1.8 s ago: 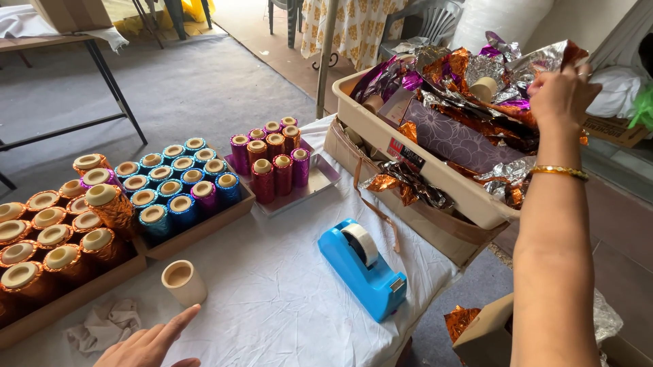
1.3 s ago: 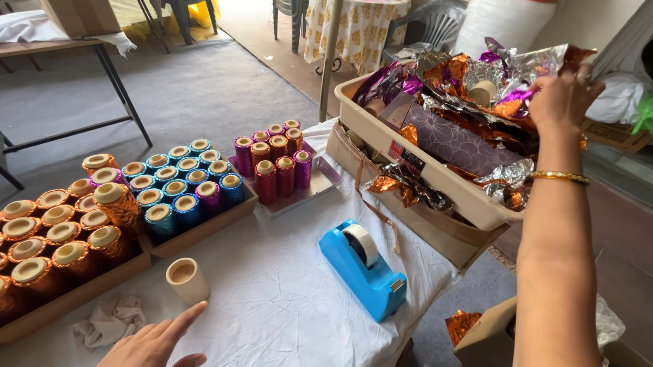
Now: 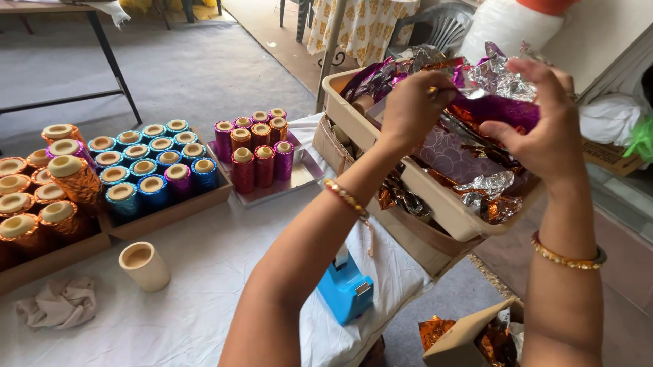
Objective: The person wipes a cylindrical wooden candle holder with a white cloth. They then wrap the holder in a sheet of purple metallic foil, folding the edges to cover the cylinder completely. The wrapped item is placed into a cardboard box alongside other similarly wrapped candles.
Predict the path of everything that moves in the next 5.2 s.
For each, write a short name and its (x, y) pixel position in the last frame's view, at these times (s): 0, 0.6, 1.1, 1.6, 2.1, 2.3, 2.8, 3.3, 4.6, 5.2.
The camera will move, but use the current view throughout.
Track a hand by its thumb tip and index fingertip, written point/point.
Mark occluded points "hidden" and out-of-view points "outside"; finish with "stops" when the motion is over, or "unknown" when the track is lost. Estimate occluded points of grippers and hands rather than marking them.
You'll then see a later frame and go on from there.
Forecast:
wooden cylindrical candle holder: (145, 266) (145, 266) (145, 266) (145, 266) (145, 266) (145, 266) (193, 260) outside (209, 306) (197, 329)
purple and silver foil sheet: (492, 108) (304, 152) (218, 303) (187, 331) (195, 352) (189, 354) (183, 318) (182, 322) (158, 324) (175, 320)
left hand: (454, 92)/(457, 86) (240, 188)/(227, 187) (167, 324)/(159, 321) (70, 335)/(73, 316) (182, 342)/(164, 299) (183, 352)/(170, 303) (208, 337)/(203, 291) (207, 305)/(220, 277) (154, 311)/(163, 283) (122, 334)/(122, 330)
right hand: (482, 114)/(506, 72) (467, 131)/(489, 96) (217, 338)/(206, 323) outside (204, 352)/(189, 323) (190, 281)/(183, 238) (197, 287)/(190, 249) outside (213, 334)/(202, 295) (224, 342)/(200, 295)

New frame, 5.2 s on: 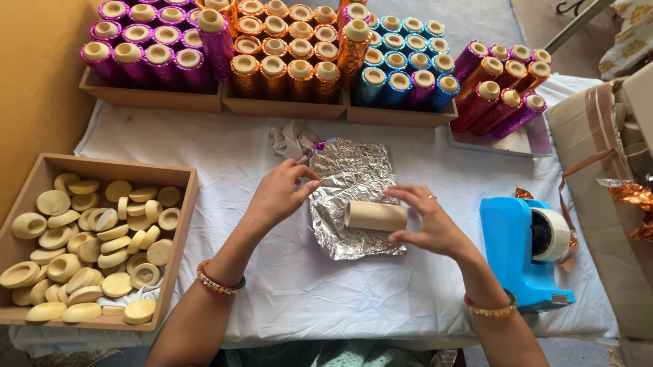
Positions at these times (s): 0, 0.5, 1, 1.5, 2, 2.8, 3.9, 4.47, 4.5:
wooden cylindrical candle holder: (375, 216) (375, 211) (379, 208) (376, 212) (370, 211) (370, 211) (365, 207) (370, 204) (370, 203)
purple and silver foil sheet: (353, 198) (355, 198) (353, 188) (350, 189) (347, 189) (353, 183) (356, 186) (356, 180) (356, 180)
left hand: (318, 185)/(314, 181) (325, 184)/(325, 162) (376, 251)/(385, 212) (360, 233)/(380, 212) (365, 243)/(375, 208) (356, 233)/(353, 212) (351, 200)/(343, 200) (370, 223)/(372, 198) (371, 222)/(372, 196)
right hand: (387, 239)/(385, 190) (383, 236)/(375, 200) (395, 254)/(380, 192) (400, 257)/(374, 198) (399, 241)/(375, 193) (395, 217)/(398, 212) (384, 224)/(384, 208) (384, 219)/(381, 197) (383, 220)/(382, 196)

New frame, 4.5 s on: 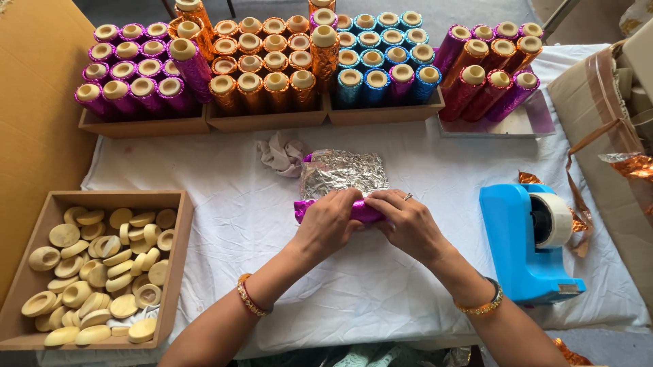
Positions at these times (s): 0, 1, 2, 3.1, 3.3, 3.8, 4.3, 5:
purple and silver foil sheet: (342, 186) (345, 190) (342, 192) (343, 191) (343, 189) (348, 191) (349, 193) (354, 190)
left hand: (361, 227)/(357, 201) (312, 227)/(305, 163) (238, 171)/(238, 162) (248, 157)/(250, 152) (352, 232)/(352, 204) (352, 212)/(353, 189) (357, 207)/(353, 194) (358, 205)/(349, 185)
right hand: (373, 224)/(367, 200) (374, 222)/(374, 203) (374, 223)/(372, 204) (373, 222)/(371, 203) (376, 222)/(372, 203) (375, 222)/(372, 194) (376, 215)/(372, 189) (378, 199)/(381, 180)

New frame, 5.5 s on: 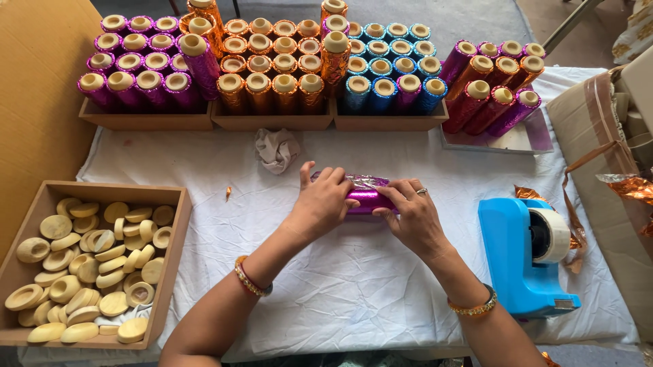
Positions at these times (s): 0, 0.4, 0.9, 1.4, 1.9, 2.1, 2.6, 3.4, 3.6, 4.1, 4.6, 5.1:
wooden cylindrical candle holder: (359, 201) (355, 205) (358, 206) (362, 203) (361, 205) (360, 206) (356, 208) (382, 123) (378, 126) (375, 127) (362, 135) (364, 135)
purple and silver foil sheet: (357, 197) (350, 202) (353, 206) (360, 203) (359, 205) (357, 206) (354, 208) (385, 114) (380, 120) (378, 120) (365, 128) (365, 126)
left hand: (357, 203)/(348, 189) (351, 185)/(350, 171) (352, 186)/(354, 188) (361, 214)/(355, 199) (361, 215)/(352, 205) (360, 214)/(352, 204) (358, 210)/(356, 203) (332, 185)/(331, 168) (332, 187)/(333, 173) (332, 191)/(333, 179) (333, 190)/(334, 180) (356, 165)/(364, 137)
right hand: (374, 212)/(381, 189) (373, 213)/(375, 193) (374, 213)/(377, 195) (375, 212)/(377, 194) (377, 215)/(378, 195) (374, 216)/(379, 189) (364, 213)/(361, 195) (376, 137)/(387, 118) (372, 142)/(383, 124) (369, 145)/(381, 128) (360, 151)/(368, 135) (360, 151)/(367, 137)

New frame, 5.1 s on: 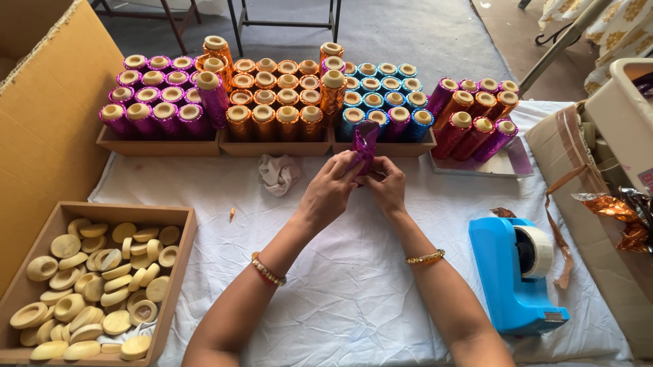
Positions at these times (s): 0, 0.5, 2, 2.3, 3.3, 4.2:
wooden cylindrical candle holder: (362, 158) (358, 159) (358, 168) (353, 165) (341, 185) (344, 179)
purple and silver foil sheet: (363, 150) (359, 155) (358, 165) (353, 161) (341, 185) (348, 179)
left hand: (355, 185)/(363, 159) (366, 165)/(361, 151) (355, 157)/(356, 129) (361, 172)/(370, 140) (344, 196)/(340, 176) (342, 191)/(339, 172)
right hand: (359, 173)/(365, 160) (359, 173)/(363, 162) (359, 177)/(363, 162) (360, 173)/(362, 160) (346, 184)/(344, 176) (551, 291)/(542, 287)

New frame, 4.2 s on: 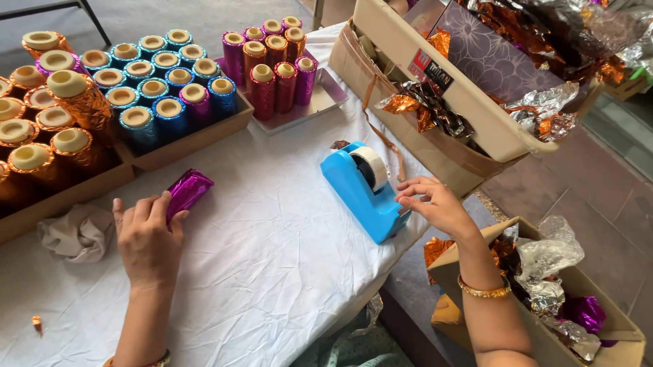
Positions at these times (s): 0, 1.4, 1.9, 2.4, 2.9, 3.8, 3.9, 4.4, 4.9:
left hand: (185, 212)/(167, 194) (180, 212)/(161, 193) (192, 212)/(174, 192) (194, 209)/(174, 185) (196, 210)/(159, 176) (197, 208)/(182, 193) (196, 208)/(181, 192) (195, 208)/(174, 192) (195, 206)/(173, 194)
right hand: (402, 200)/(397, 200) (383, 187)/(389, 184) (203, 197)/(175, 174) (216, 196)/(176, 180) (218, 194)/(183, 178) (185, 174)/(149, 155) (184, 177)/(146, 157) (180, 178)/(140, 163) (187, 181)/(155, 171)

